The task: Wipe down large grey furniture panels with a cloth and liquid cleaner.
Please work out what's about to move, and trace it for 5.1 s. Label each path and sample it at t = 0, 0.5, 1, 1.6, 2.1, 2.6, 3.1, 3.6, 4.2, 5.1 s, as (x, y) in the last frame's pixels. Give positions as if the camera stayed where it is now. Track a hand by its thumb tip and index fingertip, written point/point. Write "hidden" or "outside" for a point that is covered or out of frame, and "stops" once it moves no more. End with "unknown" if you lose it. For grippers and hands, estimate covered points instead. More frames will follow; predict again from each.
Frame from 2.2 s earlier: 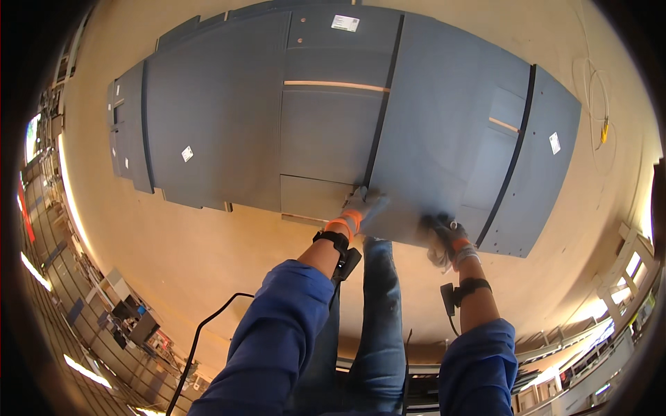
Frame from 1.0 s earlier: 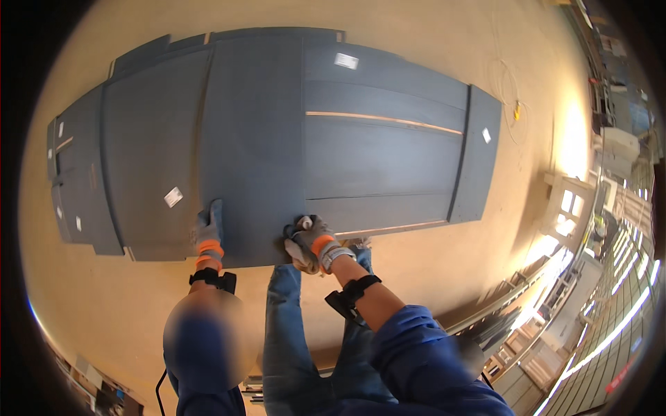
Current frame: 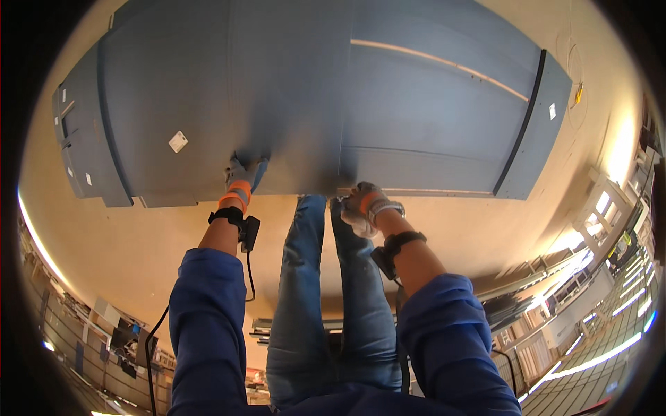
narrow rectangular grey furniture panel: (289, 83) (302, 95) (269, 35) stops
off-white cleaning cloth: (355, 216) (355, 209) (356, 230) (434, 297) outside outside (450, 412) (459, 401) (468, 389) (437, 369)
clear plastic bottle with white cap: hidden hidden hidden hidden hidden (468, 361) (468, 361) (468, 361) (468, 361) (460, 385)
left hand: (266, 157)/(236, 151) (274, 158)/(243, 147) (258, 176)/(235, 162) (217, 232)/(222, 228) (321, 303)/(309, 285) outside/(454, 409) (456, 415)/(459, 408) (462, 407)/(462, 401) (476, 389)/(477, 379) (457, 391)/(457, 388)
right hand: (355, 213)/(356, 208) (343, 197)/(345, 191) (342, 226)/(347, 211) (440, 293)/(444, 276) outside outside (445, 415)/(452, 409) (443, 405)/(459, 397) (460, 397)/(466, 390) (430, 379)/(430, 369)

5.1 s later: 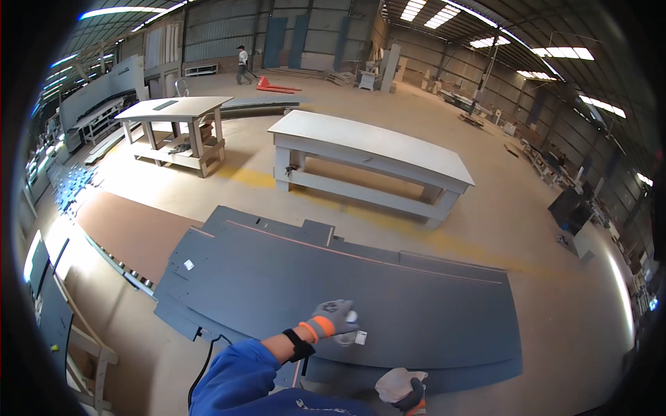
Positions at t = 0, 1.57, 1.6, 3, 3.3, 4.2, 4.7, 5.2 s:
off-white cleaning cloth: (398, 385) (444, 357) (447, 358) (407, 354) (405, 354) (395, 349) (451, 385) (465, 408)
clear plastic bottle with white cap: (347, 328) (412, 332) (415, 333) (397, 344) (397, 340) (372, 351) (324, 320) (316, 310)
left hand: (358, 326)/(349, 311) (380, 352)/(390, 313) (380, 353)/(390, 314) (339, 340)/(364, 315) (337, 336)/(360, 311) (339, 369)/(331, 339) (314, 330)/(296, 318) (310, 320)/(300, 319)
right hand: (416, 379)/(403, 373) (460, 362)/(450, 343) (463, 363)/(453, 344) (430, 353)/(409, 337) (428, 352)/(406, 338) (425, 342)/(401, 334) (471, 386)/(460, 378) (484, 411)/(477, 401)

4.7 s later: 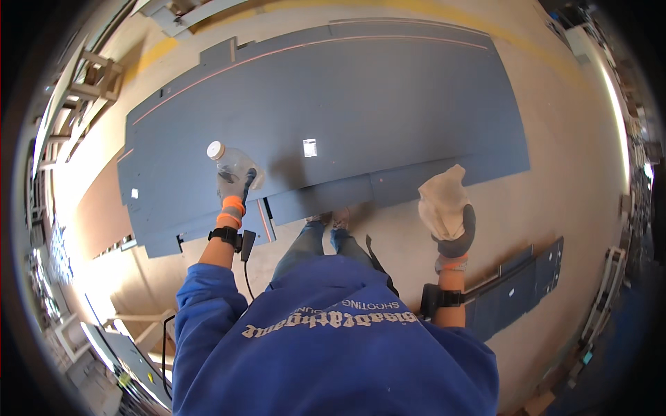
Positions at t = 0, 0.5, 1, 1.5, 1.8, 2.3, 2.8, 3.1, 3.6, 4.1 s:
off-white cleaning cloth: (442, 203) (463, 251) (487, 262) (505, 285) (505, 278) (537, 185) (505, 146) (496, 116) (489, 98) (491, 92)
clear plastic bottle with white cap: (236, 166) (244, 143) stops
left hand: (251, 170)/(229, 167) (255, 150)/(248, 153) (269, 162)/(279, 176) (342, 180)/(339, 185) (374, 158)/(366, 165) (456, 134)/(443, 120) (460, 109)/(454, 90) (460, 115)/(453, 95) (464, 120)/(453, 102) (465, 122)/(454, 106)
right hand: (470, 209)/(454, 192) (488, 262)/(479, 238) (505, 277)/(500, 253) (513, 300)/(515, 283) (517, 290)/(515, 274) (550, 189)/(539, 180) (498, 147)/(505, 147) (485, 117)/(496, 110) (481, 106)/(486, 91) (481, 95)/(486, 83)

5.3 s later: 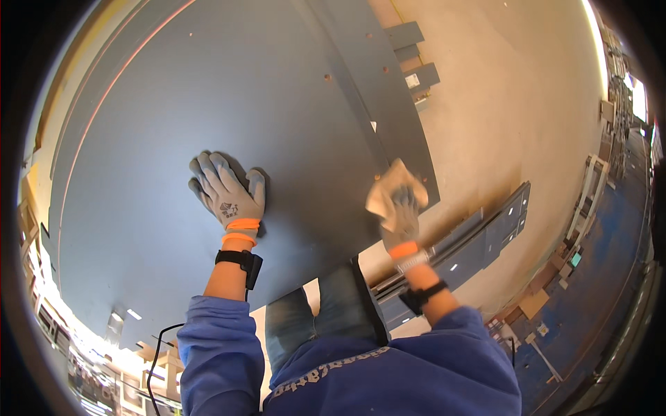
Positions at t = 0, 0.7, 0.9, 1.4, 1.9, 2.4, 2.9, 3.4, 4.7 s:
off-white cleaning cloth: (395, 192) (317, 54) outside outside (161, 24) (110, 78) (122, 69) (125, 57) (86, 116)
left hand: (258, 173)/(220, 156) (145, 191)/(116, 197) (149, 191)/(120, 193) (151, 190)/(121, 193) (153, 190)/(127, 193) (118, 263)/(102, 266) (122, 264)/(104, 264) stops
right hand: (382, 210)/(390, 188) (301, 60)/(321, 42) outside outside (147, 30)/(149, 30) (97, 80)/(113, 83) (114, 85)/(125, 80) (112, 73)/(119, 58) (89, 130)/(84, 111)

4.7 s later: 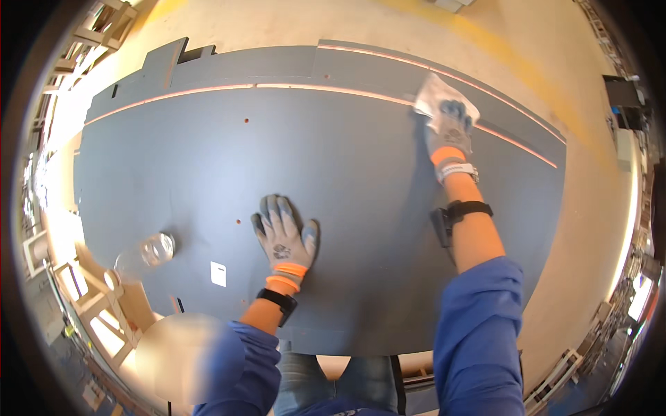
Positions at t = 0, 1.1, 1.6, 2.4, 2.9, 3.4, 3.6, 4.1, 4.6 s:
off-white cleaning cloth: (445, 102) (314, 86) (263, 88) (408, 95) (269, 81) (288, 74) (265, 77) (283, 70) (261, 72)
left hand: (309, 223)/(280, 196) (314, 228)/(289, 201) (316, 239)/(300, 218) (310, 236)/(286, 212) (325, 236)/(311, 214) (143, 272)/(140, 268) (140, 215)/(123, 204) (148, 208)/(130, 196) (154, 215)/(139, 199)
right hand: (434, 111)/(441, 92) (300, 88)/(306, 79) (250, 99)/(257, 73) (389, 98)/(392, 101) (257, 89)/(263, 69) (270, 87)/(292, 67) (251, 88)/(269, 74) (271, 81)/(291, 67) (240, 66)/(261, 53)

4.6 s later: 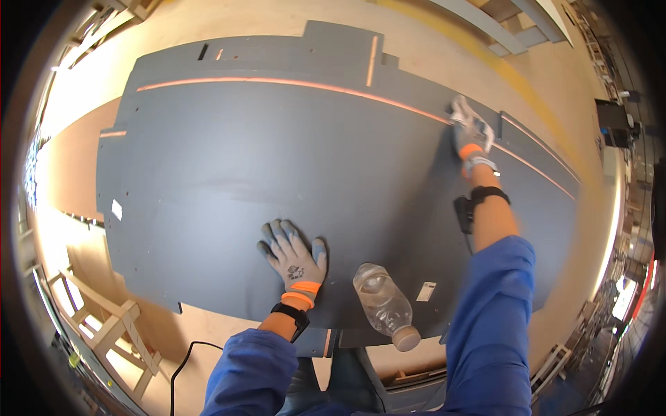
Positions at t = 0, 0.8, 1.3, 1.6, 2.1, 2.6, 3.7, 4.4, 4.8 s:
off-white cleaning cloth: (471, 122) (386, 95) (470, 122) (499, 137) (378, 101) (392, 102) (472, 127) (250, 78) (367, 73)
left hand: (315, 244)/(283, 222) (304, 250)/(277, 233) (252, 195)/(226, 164) (251, 184)/(231, 153) (255, 184)/(232, 151) (265, 186)/(239, 153) (256, 184)/(237, 151) (279, 185)/(257, 154) (215, 184)/(195, 149)
right hand: (456, 108)/(461, 99) (371, 86)/(376, 76) (465, 117)/(469, 104) (495, 133)/(497, 133) (362, 108)/(374, 87) (378, 96)/(379, 90) (460, 119)/(469, 118) (256, 77)/(267, 63) (343, 78)/(356, 80)

